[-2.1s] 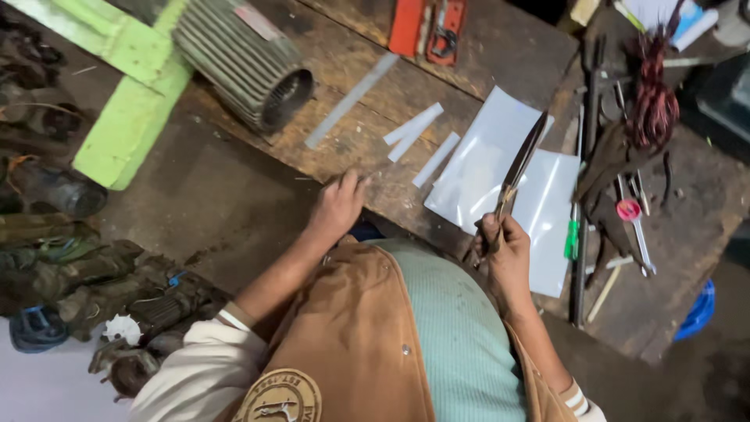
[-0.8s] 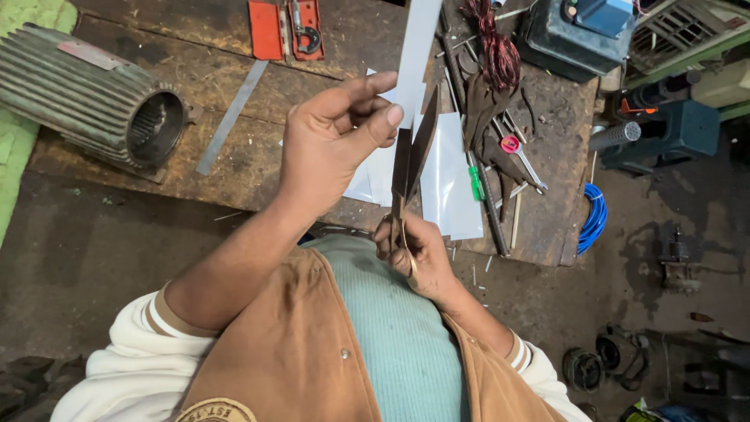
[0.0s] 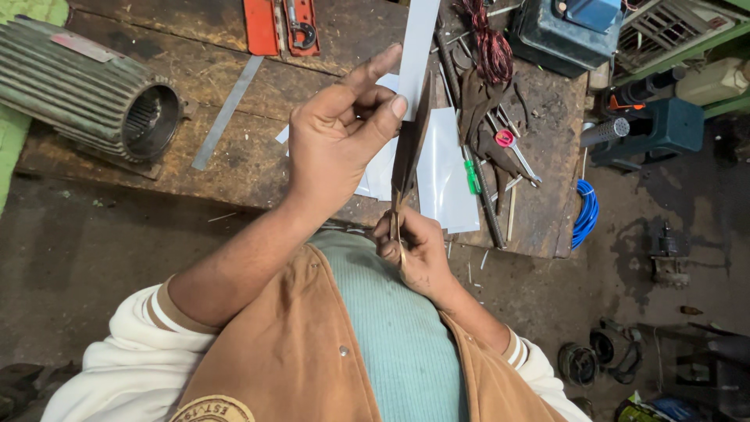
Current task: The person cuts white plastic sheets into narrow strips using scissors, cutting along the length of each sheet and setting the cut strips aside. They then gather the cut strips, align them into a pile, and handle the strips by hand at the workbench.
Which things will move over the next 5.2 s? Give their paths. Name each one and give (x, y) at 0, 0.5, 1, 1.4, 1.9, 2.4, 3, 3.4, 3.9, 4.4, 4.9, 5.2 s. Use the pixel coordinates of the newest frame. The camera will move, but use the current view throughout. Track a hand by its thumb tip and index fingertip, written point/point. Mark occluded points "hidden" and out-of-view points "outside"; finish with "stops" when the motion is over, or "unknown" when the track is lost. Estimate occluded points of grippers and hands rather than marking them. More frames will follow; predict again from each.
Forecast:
large metal scissors: (403, 176) (403, 174) (403, 173) (410, 172) (404, 172) (414, 177) (426, 174) (440, 169) (464, 159) (438, 188) (406, 220) (387, 215)
narrow white plastic strip: (417, 53) (418, 49) (413, 51) (433, 62) (426, 63) (440, 83) (449, 98) (459, 112) (352, 79) (289, 120) stops
left hand: (400, 109)/(391, 55) (401, 108)/(393, 52) (401, 108)/(394, 49) (411, 126)/(406, 68) (411, 31)/(403, 43) (425, 78)/(419, 84) (438, 97)/(428, 99) (449, 112)/(439, 114) (345, 85)/(340, 92) (340, 184)/(338, 157) (342, 196)/(348, 187) (334, 201)/(344, 179)
right hand: (381, 249)/(381, 234) (376, 241)/(382, 232) (378, 240)/(387, 232) (381, 233)/(392, 235) (375, 241)/(389, 240) (383, 241)/(392, 242) (395, 234)/(400, 234) (404, 230)/(403, 225) (420, 219)/(418, 221) (411, 222)/(411, 244) (383, 245)/(386, 267) (363, 236)/(366, 260)

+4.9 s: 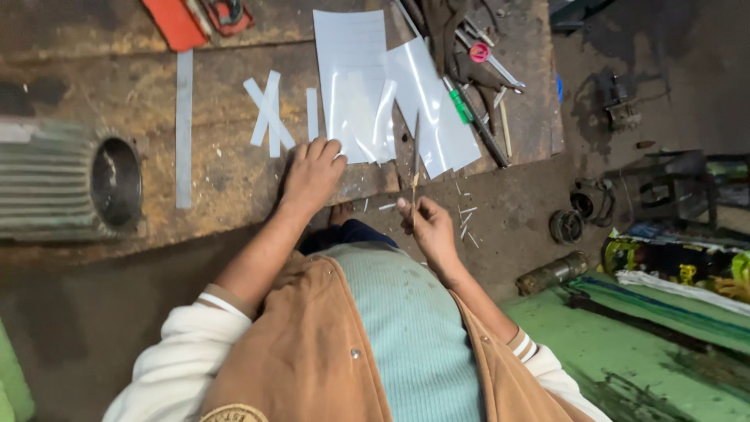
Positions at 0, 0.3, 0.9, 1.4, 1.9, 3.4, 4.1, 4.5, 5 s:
large metal scissors: (415, 170) (396, 172) (397, 172) (405, 161) (401, 168) (412, 102) (367, 153) (357, 160) (360, 155)
white plastic sheet with ruled lines: (354, 84) (354, 84) (339, 116) (343, 116) (337, 117) (247, 76) (120, 20) (126, 58) (153, 48)
narrow white plastic strip: hidden hidden (331, 149) (331, 98) (323, 107) hidden hidden hidden hidden
left hand: (343, 169)/(345, 157) (338, 177)/(340, 152) (329, 204)/(340, 191) (316, 130)/(322, 121) (334, 217)/(339, 181) (347, 201)/(364, 190) (283, 61)/(283, 38) (313, 69)/(298, 42) (287, 55)/(287, 47)
right hand: (402, 202)/(411, 221) (381, 201)/(390, 222) (383, 206)/(390, 225) (387, 200)/(393, 215) (385, 204)/(392, 223) (401, 179)/(392, 164) (366, 237)/(359, 217) (351, 238)/(356, 227) (353, 226)/(364, 225)

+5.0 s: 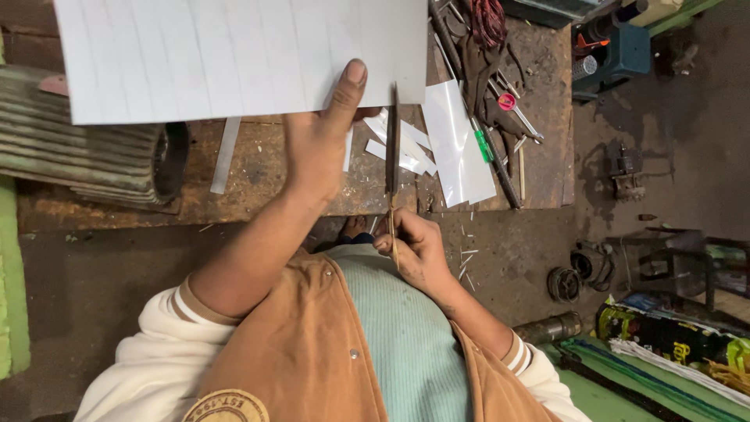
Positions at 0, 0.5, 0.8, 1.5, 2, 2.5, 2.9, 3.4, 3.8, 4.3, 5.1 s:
large metal scissors: (393, 173) (404, 166) (416, 162) (436, 161) (441, 143) (422, 128) (401, 168) (396, 167) (397, 162) (410, 156) (432, 155)
white plastic sheet with ruled lines: (244, 49) (252, 73) (267, 74) (295, 97) (304, 94) (302, 84) (258, 58) (260, 67) (265, 69) (290, 71) (320, 96)
left hand: (356, 73)/(353, 68) (383, 107)/(372, 89) (391, 123)/(380, 110) (410, 156)/(400, 147) (408, 154)/(398, 148) (375, 133)/(372, 124) (362, 87)/(349, 70) (377, 82)/(368, 70) (379, 91)/(366, 76) (395, 111)/(384, 103) (409, 150)/(397, 142)
right hand: (375, 238)/(385, 239) (382, 236)/(391, 237) (389, 233)/(394, 230) (401, 224)/(402, 222) (406, 202)/(406, 208) (398, 182)/(393, 194) (401, 236)/(379, 222) (378, 234)/(380, 231) (380, 231)/(382, 230) (388, 226)/(388, 224) (399, 215)/(399, 217)

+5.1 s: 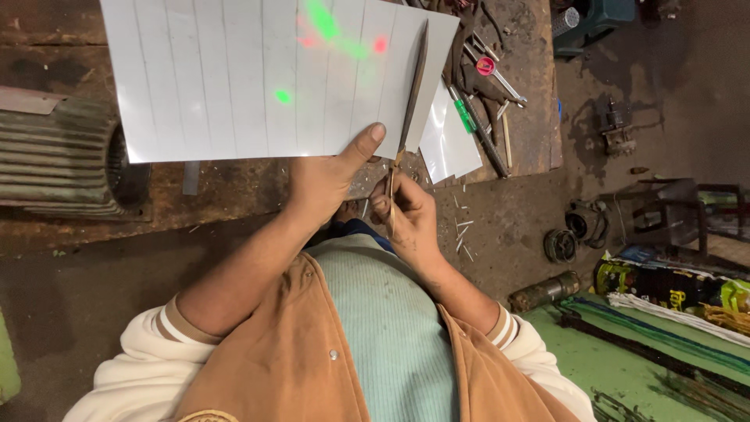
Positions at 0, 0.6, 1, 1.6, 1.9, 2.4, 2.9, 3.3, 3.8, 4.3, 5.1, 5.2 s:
large metal scissors: (405, 131) (417, 112) (389, 145) (370, 153) (371, 148) (381, 141) (394, 134) (393, 134) (401, 119) (394, 131) (396, 140) (400, 139)
white plastic sheet with ruled lines: (275, 80) (297, 81) (239, 60) (237, 63) (241, 61) (265, 64) (287, 69) (285, 74) (295, 85) (256, 32) (307, 59) (311, 60)
left hand: (377, 130)/(365, 121) (358, 128)/(353, 124) (328, 88)/(320, 72) (340, 70)/(334, 61) (341, 67)/(335, 60) (357, 90)/(347, 80) (343, 112)/(332, 93) (344, 116)/(337, 103) (348, 129)/(341, 121) (331, 63)/(319, 53) (384, 59)/(369, 52) (393, 66)/(375, 61)
right hand: (377, 198)/(379, 200) (390, 176)/(389, 181) (387, 210)/(369, 199) (356, 224)/(360, 219) (357, 220)/(367, 222) (365, 210)/(371, 212) (375, 210)/(373, 205) (371, 206)/(372, 204) (377, 189)/(376, 192) (403, 195)/(376, 189) (394, 211)/(393, 207) (399, 209)/(395, 205)

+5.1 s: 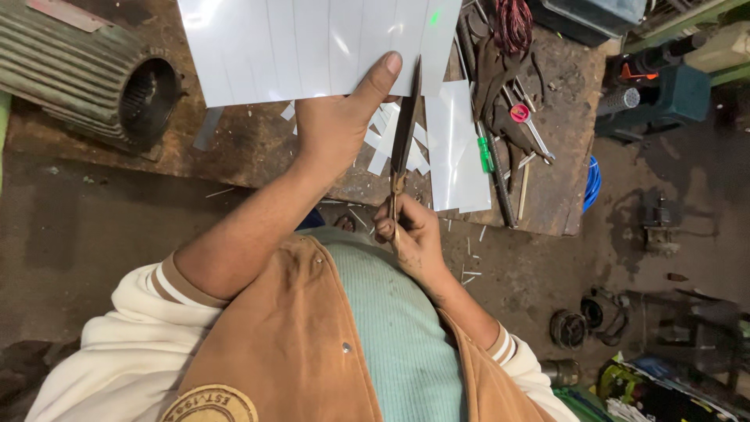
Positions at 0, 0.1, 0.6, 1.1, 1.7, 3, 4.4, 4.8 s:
large metal scissors: (401, 155) (404, 155) (420, 149) (433, 143) (445, 131) (408, 148) (444, 144) (450, 119)
white plastic sheet with ruled lines: (319, 45) (324, 48) (356, 58) (369, 64) (373, 65) (355, 39) (398, 73) (401, 70)
left hand: (392, 63)/(384, 56) (400, 72)/(390, 67) (415, 108)/(402, 97) (422, 125)/(409, 116) (391, 112)/(396, 108) (405, 69)/(394, 50) (428, 135)/(417, 133) (410, 111)/(410, 118)
right hand: (377, 223)/(381, 221) (383, 222)/(383, 220) (393, 215)/(391, 213) (399, 204)/(400, 206) (413, 185)/(411, 194) (386, 217)/(388, 215) (412, 197)/(407, 200) (416, 174)/(413, 183)

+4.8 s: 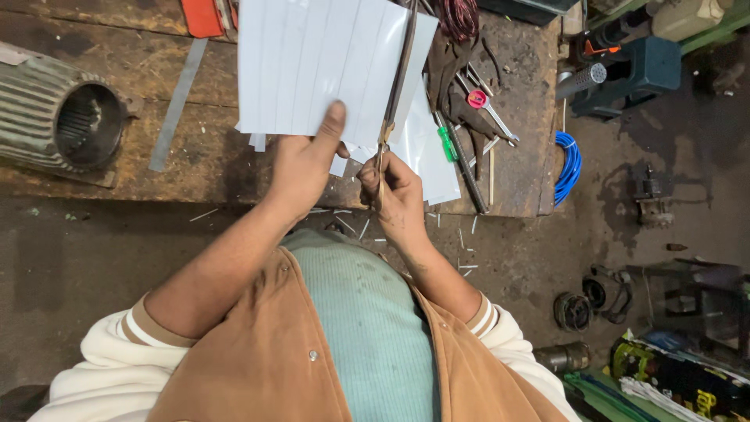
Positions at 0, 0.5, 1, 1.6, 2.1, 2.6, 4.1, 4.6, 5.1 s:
large metal scissors: (391, 111) (374, 109) (355, 149) (348, 148) (362, 135) (380, 128) (345, 147) (349, 140) (365, 133)
white plastic sheet with ruled lines: (328, 68) (306, 65) (263, 42) (276, 43) (299, 52) (329, 64) (290, 43) (299, 43) (321, 54)
left hand: (342, 108)/(348, 115) (324, 108)/(314, 95) (292, 68)/(276, 45) (308, 63)/(290, 37) (332, 91)/(317, 75) (354, 115)/(341, 96) (305, 54)/(299, 41) (316, 63)/(306, 51) (336, 89)/(326, 80)
right hand: (364, 171)/(366, 181) (354, 161)/(353, 173) (354, 207)/(339, 201) (337, 219)/(342, 217) (344, 207)/(351, 208) (355, 196)/(358, 198) (331, 219)/(335, 215) (340, 213)/(343, 210) (346, 200)/(349, 202)

